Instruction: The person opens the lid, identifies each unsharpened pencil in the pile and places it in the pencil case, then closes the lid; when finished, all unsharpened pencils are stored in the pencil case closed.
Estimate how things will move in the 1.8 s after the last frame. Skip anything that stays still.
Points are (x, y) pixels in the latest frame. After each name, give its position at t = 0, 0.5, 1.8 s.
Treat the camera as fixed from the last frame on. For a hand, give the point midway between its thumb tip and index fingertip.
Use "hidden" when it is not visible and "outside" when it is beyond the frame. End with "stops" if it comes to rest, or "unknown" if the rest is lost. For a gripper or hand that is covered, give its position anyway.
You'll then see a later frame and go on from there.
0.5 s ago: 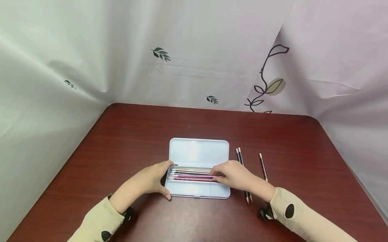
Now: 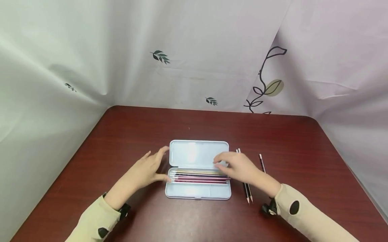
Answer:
left hand: (166, 166) (173, 146) (175, 155)
right hand: (213, 166) (220, 173) (216, 158)

